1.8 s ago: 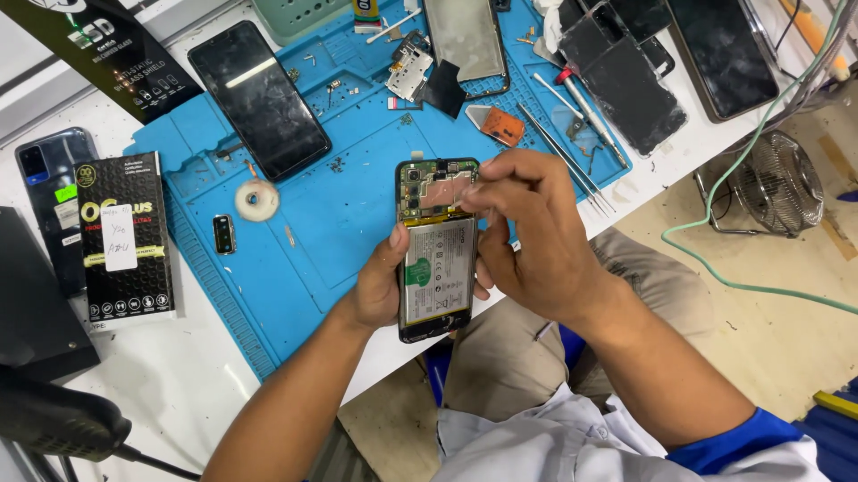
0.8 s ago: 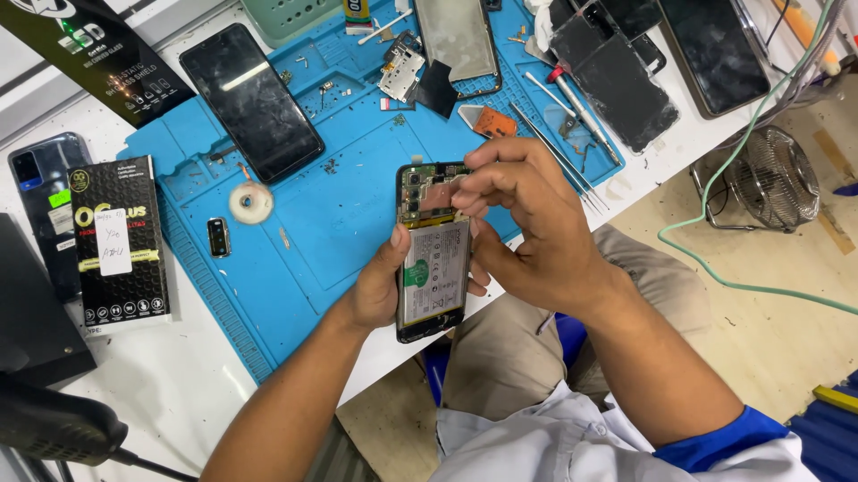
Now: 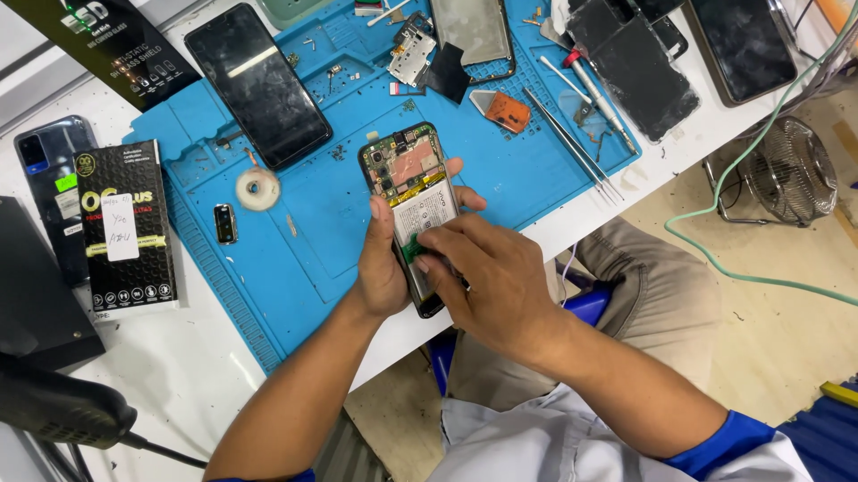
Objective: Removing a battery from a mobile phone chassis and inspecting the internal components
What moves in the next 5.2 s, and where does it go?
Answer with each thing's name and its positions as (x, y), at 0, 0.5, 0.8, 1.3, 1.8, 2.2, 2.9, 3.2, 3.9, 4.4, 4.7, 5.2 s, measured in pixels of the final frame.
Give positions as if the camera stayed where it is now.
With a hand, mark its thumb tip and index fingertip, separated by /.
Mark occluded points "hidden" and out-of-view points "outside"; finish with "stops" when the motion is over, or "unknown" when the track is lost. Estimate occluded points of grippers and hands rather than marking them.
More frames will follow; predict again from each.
right hand: (425, 254)/(423, 237) (424, 263)/(429, 258) (421, 271)/(428, 230) (425, 281)/(425, 247) (426, 266)/(423, 225) (431, 266)/(427, 254) (421, 262)/(449, 247) (441, 257)/(466, 257) (436, 268)/(438, 248) (424, 269)/(426, 252) (421, 268)/(424, 260) (424, 260)/(429, 244)

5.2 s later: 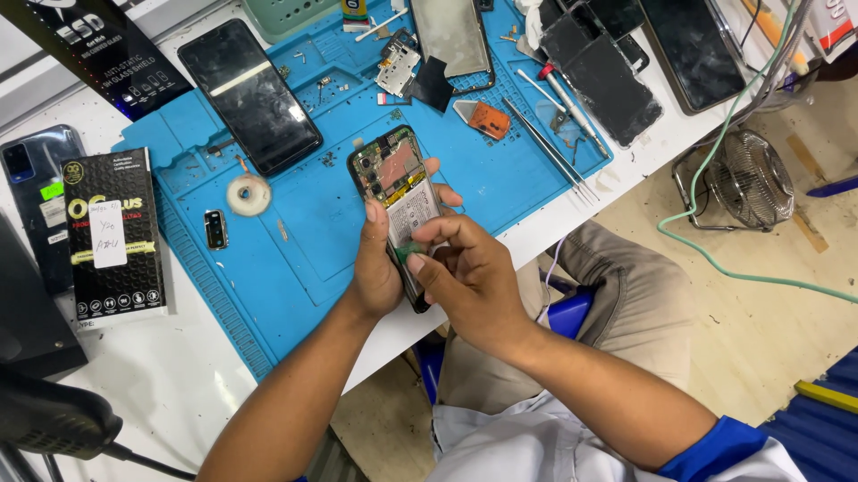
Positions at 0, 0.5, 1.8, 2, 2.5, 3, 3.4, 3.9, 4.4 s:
opened phone chassis: (399, 218) (406, 220) (398, 221) (410, 230) (397, 241) (397, 237) (401, 238) (402, 239) (393, 234)
silver phone battery with green pull tab: (414, 232) (420, 231) (505, 213) (541, 209) (625, 234) (702, 243) (646, 253) (580, 271) (561, 268)
left hand: (365, 202)/(429, 163) (371, 205)/(442, 168) (393, 204)/(440, 169) (421, 206)/(441, 198) (416, 227)/(411, 219) (419, 221)/(394, 189) (439, 249)/(375, 186) (435, 244)/(374, 183) (484, 263)/(463, 214)
right hand: (413, 255)/(417, 241) (408, 250)/(413, 264) (509, 207)/(512, 182) (550, 208)/(558, 184) (663, 202)/(602, 203) (781, 218)/(682, 213) (696, 211)/(580, 195) (556, 270)/(574, 249) (540, 255)/(563, 243)

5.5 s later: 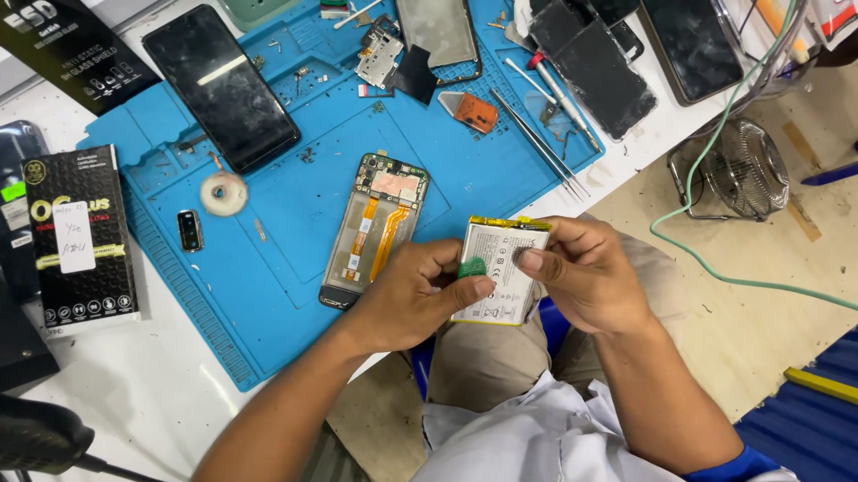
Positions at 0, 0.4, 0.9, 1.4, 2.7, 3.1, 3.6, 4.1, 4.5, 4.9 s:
silver phone battery with green pull tab: (497, 272) (481, 269) (479, 277) (478, 316) (478, 288) (470, 286) (473, 287) (474, 291) (475, 292) (464, 275)
left hand: (502, 275)/(493, 289) (474, 274)/(456, 290) (475, 281)/(450, 298) (482, 317)/(427, 308) (470, 271)/(480, 261) (464, 268)/(484, 249) (461, 274)/(481, 251) (460, 278)/(483, 252) (468, 279)/(489, 255) (449, 253)/(464, 240)
right hand: (512, 258)/(505, 240) (502, 243)/(512, 205) (541, 237)/(535, 221) (527, 278)/(499, 260) (527, 272)/(504, 246) (519, 272)/(501, 248) (525, 284)/(505, 256) (530, 288)/(508, 256) (530, 290)/(509, 259) (530, 265)/(509, 244)

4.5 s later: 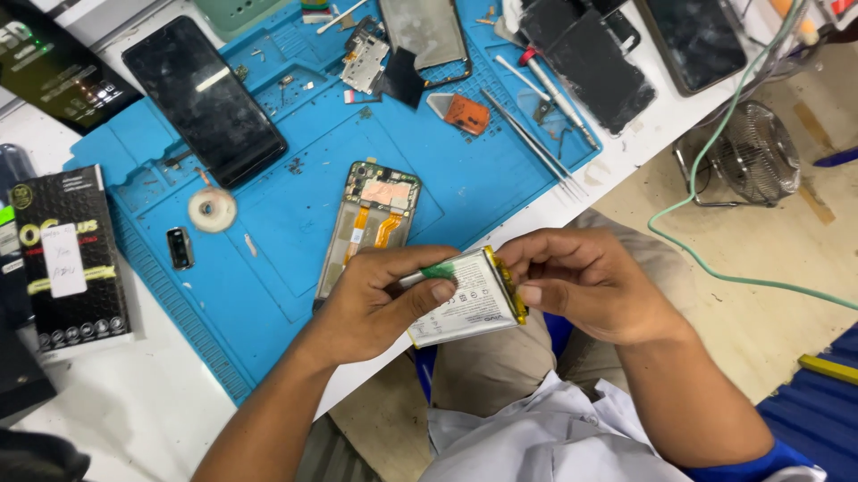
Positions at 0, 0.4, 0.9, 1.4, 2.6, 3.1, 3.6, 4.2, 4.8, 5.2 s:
silver phone battery with green pull tab: (463, 299) (452, 280) (443, 265) (402, 235) (404, 207) (393, 203) (384, 207) (378, 200) (430, 224) (426, 232)
left hand: (454, 286)/(475, 260) (436, 259)/(452, 244) (420, 258)/(428, 229) (380, 221)/(385, 205) (398, 225)/(372, 197) (389, 217)/(373, 187) (377, 217)/(363, 186) (367, 212)/(361, 202) (392, 250)/(387, 248) (394, 246)/(364, 259)
right hand: (521, 294)/(499, 262) (520, 268)/(499, 246) (532, 260)/(514, 216) (570, 321)/(558, 312) (518, 323)/(520, 294) (547, 281)/(547, 265) (469, 236)/(472, 186) (400, 212)/(416, 198) (460, 224)/(458, 220) (463, 222)/(458, 222)

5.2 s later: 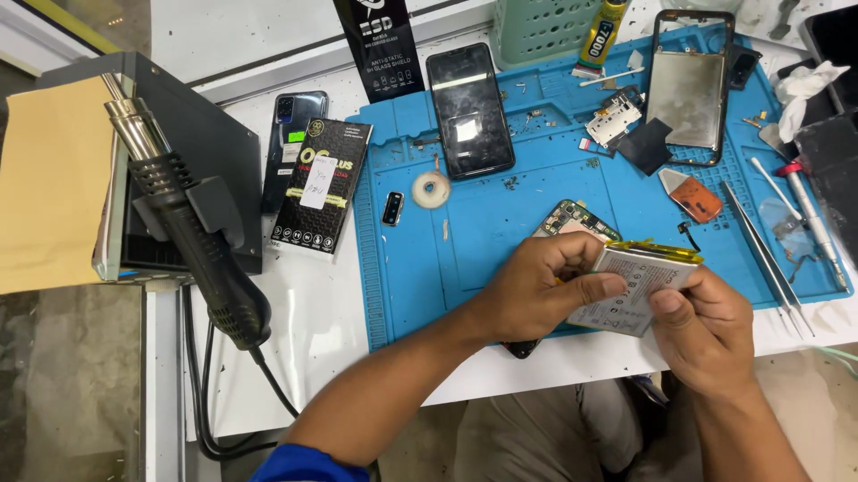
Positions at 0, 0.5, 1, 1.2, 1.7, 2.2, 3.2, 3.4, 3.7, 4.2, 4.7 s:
opened phone chassis: (552, 272) (552, 272) (552, 272) (552, 272) (552, 272) (552, 272) (564, 281) stops
silver phone battery with green pull tab: (634, 288) (619, 274) (624, 281) (625, 283) (638, 286) (648, 298) (768, 270) (744, 287) (752, 313) (778, 336) (762, 323)
left hand: (619, 285)/(576, 284) (613, 272)/(599, 266) (618, 278)/(581, 281) (620, 279)/(566, 283) (593, 283)/(568, 294) (612, 302)/(604, 282) (589, 238)/(563, 210) (602, 273)/(533, 230) (600, 305)/(523, 257) (598, 307)/(528, 251) (593, 305)/(527, 252)
right hand: (665, 296)/(655, 294) (621, 302)/(620, 272) (625, 302)/(633, 275) (630, 306)/(637, 275) (652, 304)/(647, 283) (689, 305)/(652, 287) (813, 283)/(784, 269) (766, 297)/(785, 282) (743, 308)/(779, 279) (741, 331)/(796, 314) (799, 328)/(781, 285)

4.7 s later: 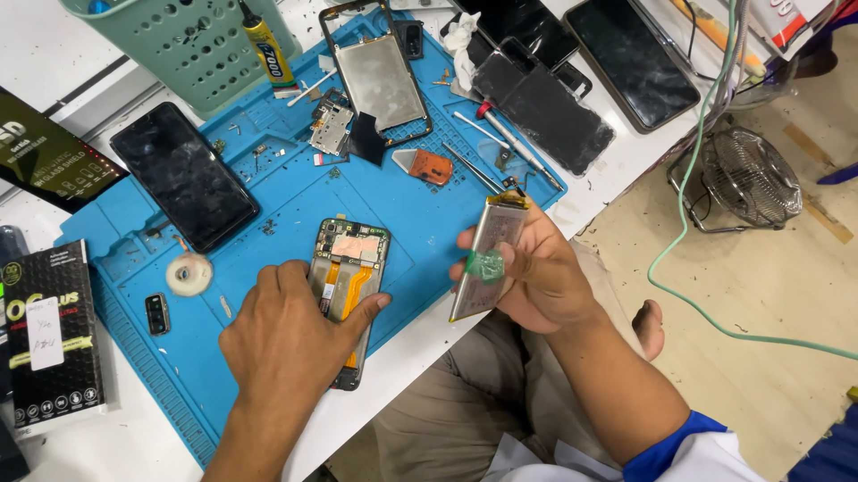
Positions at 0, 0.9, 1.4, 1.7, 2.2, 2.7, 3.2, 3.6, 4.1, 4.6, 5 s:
opened phone chassis: (343, 303) (343, 303) (343, 303) (343, 303) (343, 303) (343, 303) (341, 302) (335, 304) (322, 280) (314, 268) (315, 274)
silver phone battery with green pull tab: (488, 258) (478, 232) (489, 213) (493, 215) (497, 216) (494, 219) (478, 227) stops
left hand: (385, 302)/(305, 285) (388, 304)/(304, 285) (388, 302)/(301, 285) (388, 302)/(303, 281) (385, 300)/(305, 290) (383, 300)/(299, 282) (356, 282)/(302, 276) (324, 281)/(317, 297) (301, 255)/(316, 237) (287, 254)/(326, 226) (298, 265)/(325, 228)
right hand: (505, 251)/(491, 217) (488, 240)/(488, 202) (487, 259)/(493, 172) (484, 264)/(491, 180) (489, 264)/(492, 185) (485, 261)/(489, 187) (473, 270)/(477, 203) (472, 270)/(473, 205) stops

